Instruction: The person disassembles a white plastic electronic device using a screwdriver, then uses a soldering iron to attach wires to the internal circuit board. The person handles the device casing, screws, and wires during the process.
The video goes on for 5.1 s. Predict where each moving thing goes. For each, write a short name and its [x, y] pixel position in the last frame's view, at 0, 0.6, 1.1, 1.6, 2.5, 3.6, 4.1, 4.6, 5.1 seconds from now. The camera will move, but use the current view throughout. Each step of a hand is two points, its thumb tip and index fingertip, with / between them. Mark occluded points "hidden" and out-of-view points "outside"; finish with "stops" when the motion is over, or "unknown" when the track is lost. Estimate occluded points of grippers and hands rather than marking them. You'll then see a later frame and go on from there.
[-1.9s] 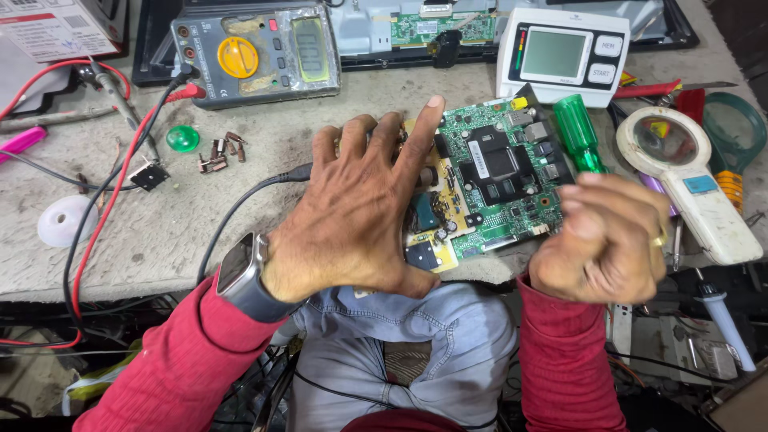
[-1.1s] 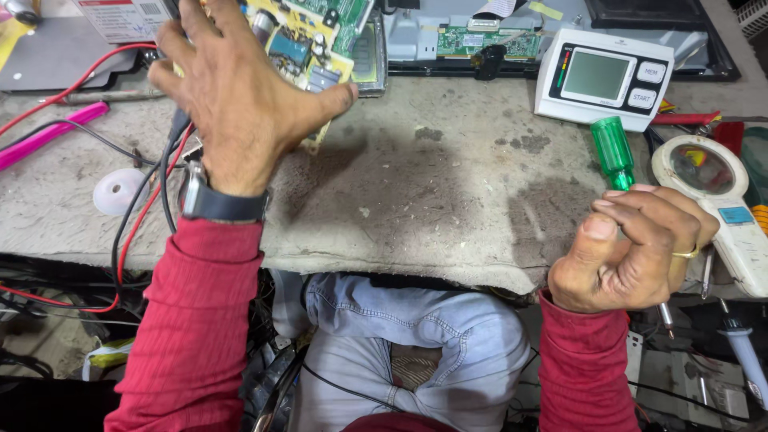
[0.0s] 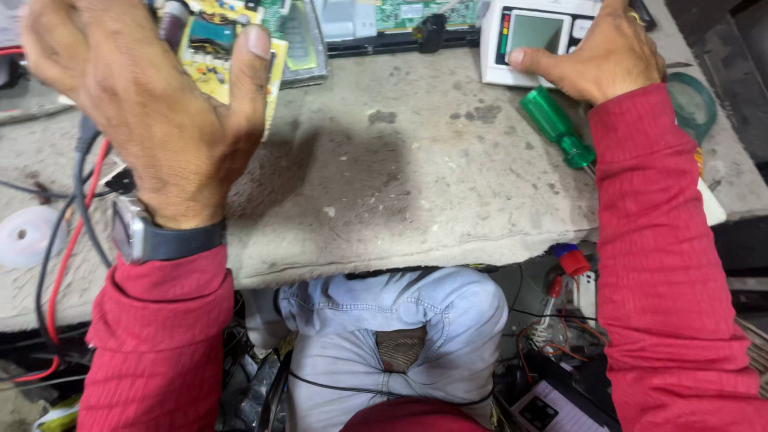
white plastic device with display: [546, 42] [516, 26] [419, 148] [423, 173] [420, 153] [395, 133] [397, 137] [449, 159] [449, 159]
white battery cover: hidden hidden [445, 171] [444, 186] [446, 174] [383, 163] [400, 163] [499, 83] [500, 103]
green-handled screwdriver: [576, 150] [576, 150] [576, 150] [567, 127] [599, 37] [440, 75] [444, 77] [656, 14] [688, 55]
left hand: [237, 69]/outside [236, 67]/[202, 26] [371, 149]/[346, 130] [416, 260]/[412, 111] [426, 217]/[421, 174] [431, 187]/[418, 140] [422, 185]/[420, 148] [456, 93]/[469, 62] [510, 112]/[528, 29]
right hand: [522, 60]/outside [522, 32]/outside [376, 235]/[372, 225] [546, 125]/[582, 103] outside [424, 86]/[446, 73] [422, 90]/[443, 76] [599, 11]/[599, 12] [743, 33]/[681, 29]

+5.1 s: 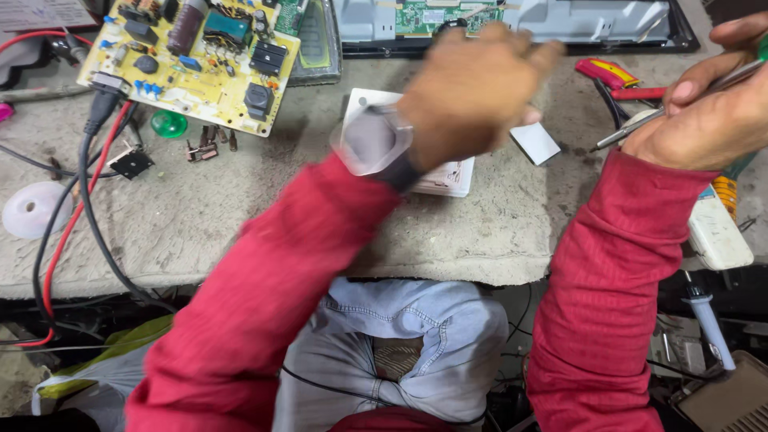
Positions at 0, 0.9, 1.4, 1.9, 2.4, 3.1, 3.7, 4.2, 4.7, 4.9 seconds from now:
white plastic device with display: [414, 144] [454, 158] [451, 158] [447, 152] [442, 149] [438, 143] [398, 126] [397, 135] stops
green-handled screwdriver: [732, 78] [694, 179] [660, 178] [619, 152] [598, 130] [582, 67] [551, 104] [555, 99] [547, 80] [541, 87]
left hand: [525, 124]/[552, 38] [431, 208]/[448, 93] [431, 209]/[442, 90] [431, 204]/[434, 84] [436, 204]/[439, 80] [435, 190]/[456, 93] [487, 177]/[480, 170] [492, 189]/[465, 167] [485, 174]/[455, 171] [486, 176]/[473, 169]
right hand: outside/[727, 49] outside/[734, 185] outside/[708, 167] outside/[732, 163] outside/[697, 96] [596, 95]/outside [488, 145]/[520, 114] [511, 130]/[527, 116] [509, 124]/[524, 96] [485, 132]/[524, 110]

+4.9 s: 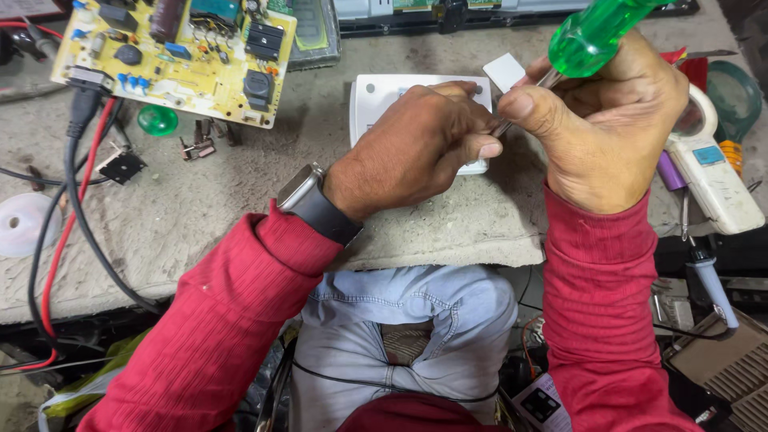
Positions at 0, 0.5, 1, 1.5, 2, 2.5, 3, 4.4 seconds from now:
green-handled screwdriver: [578, 48] [580, 63] [596, 51] [594, 55] [607, 50] [590, 41] [608, 47] [620, 36]
left hand: [505, 151]/[489, 145] [502, 158]/[473, 152] [508, 161]/[480, 143] [508, 152]/[490, 144] [515, 162]/[476, 136] [517, 152]/[480, 134] [515, 158]/[478, 138] [476, 172]/[469, 136]
right hand: [508, 103]/[547, 76] [521, 99]/[544, 82] [525, 93]/[566, 67] [533, 89]/[544, 80] [525, 92]/[573, 58] [511, 96]/[535, 60] [519, 103]/[538, 67] [531, 101]/[546, 59]

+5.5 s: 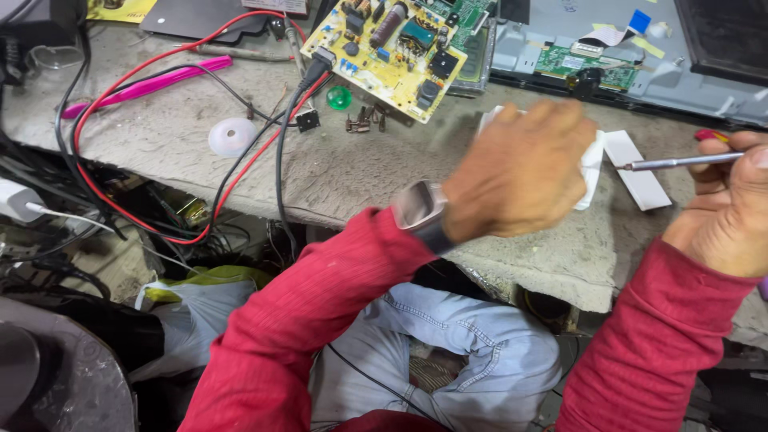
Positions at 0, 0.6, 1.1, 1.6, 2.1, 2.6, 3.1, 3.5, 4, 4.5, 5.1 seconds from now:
white plastic device with display: [546, 156] [546, 156] [609, 186] [595, 175] [588, 173] [580, 174] [580, 172] [587, 171] [584, 170] [586, 165] [569, 166]
green-handled screwdriver: [726, 158] outside outside [757, 217] [701, 203] [669, 162] [655, 142] [654, 135] [666, 153] [645, 134] [660, 140]
left hand: [581, 177]/[584, 132] [458, 170]/[476, 136] [522, 199]/[619, 123] [530, 218]/[603, 110] [528, 217]/[589, 104] [522, 215]/[559, 115] [531, 214]/[563, 112] [535, 212]/[567, 112] [554, 205]/[592, 159] [587, 178]/[593, 178] [599, 198]/[576, 163]
right hand: [739, 155]/[756, 139] [735, 143]/[751, 136] outside outside outside/[722, 215] outside/[747, 181] [736, 159]/[725, 152] outside outside/[761, 95] outside/[713, 84] [602, 158]/[630, 151]

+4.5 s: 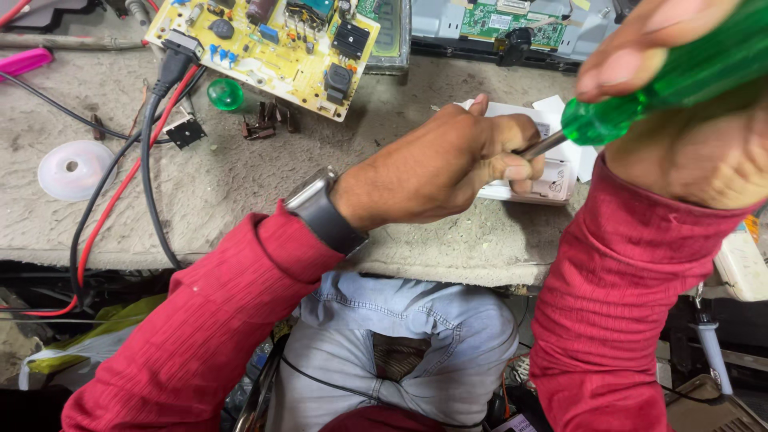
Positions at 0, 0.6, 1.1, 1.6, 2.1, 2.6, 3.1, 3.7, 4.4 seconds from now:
white plastic device with display: [526, 154] [510, 156] [517, 148] [512, 151] [508, 149] [507, 152] stops
green-handled screwdriver: [590, 120] [601, 120] [598, 116] [607, 110] [597, 103] [586, 80] [600, 79] [605, 79] [624, 82]
left hand: [528, 168]/[533, 164] [543, 190]/[514, 149] [535, 190]/[519, 171] [528, 173]/[537, 160] [519, 172]/[496, 159] [517, 172]/[469, 174] [517, 170]/[475, 171] [524, 180]/[501, 163] [481, 200]/[495, 146]
right hand: outside/[661, 56] [543, 146]/[570, 132] [543, 148]/[575, 125] [546, 131]/[569, 121] [529, 139]/[547, 118] [551, 132]/[540, 112] [541, 128]/[543, 111] [543, 138]/[559, 101] [558, 131]/[564, 93]

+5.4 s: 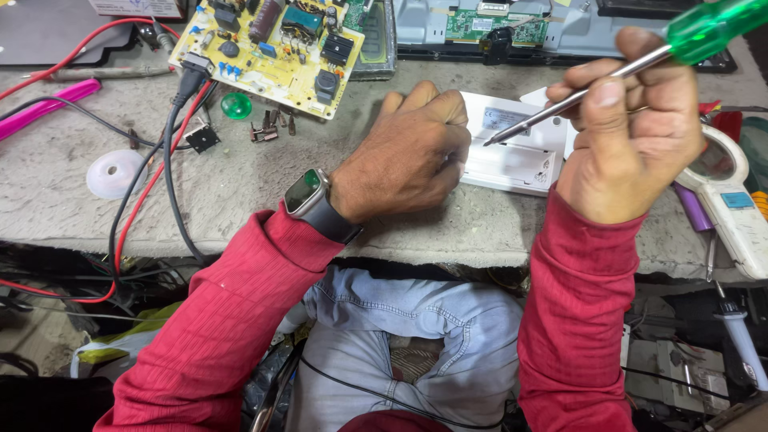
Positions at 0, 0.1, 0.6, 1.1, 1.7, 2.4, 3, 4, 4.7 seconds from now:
white plastic device with display: [510, 144] [509, 145] [502, 144] [502, 144] [516, 141] [490, 151] [497, 157] [497, 155] [507, 149]
green-handled screwdriver: [670, 50] [674, 47] [665, 60] [663, 65] outside [718, 126] [618, 111] [654, 127] [651, 150]
left hand: [450, 170]/[449, 168] [450, 171]/[448, 166] [421, 118]/[413, 103] [355, 118]/[358, 119] [573, 189]/[512, 88] [469, 221]/[491, 118] [461, 225]/[521, 140] [511, 237]/[523, 182] [486, 218]/[536, 153]
right hand: [600, 73]/[616, 47] [612, 69]/[627, 45] [630, 75]/[642, 52] [626, 80]/[636, 55] outside [653, 136]/[676, 121] [526, 164]/[579, 128] [610, 109]/[648, 71] [589, 74]/[629, 34]

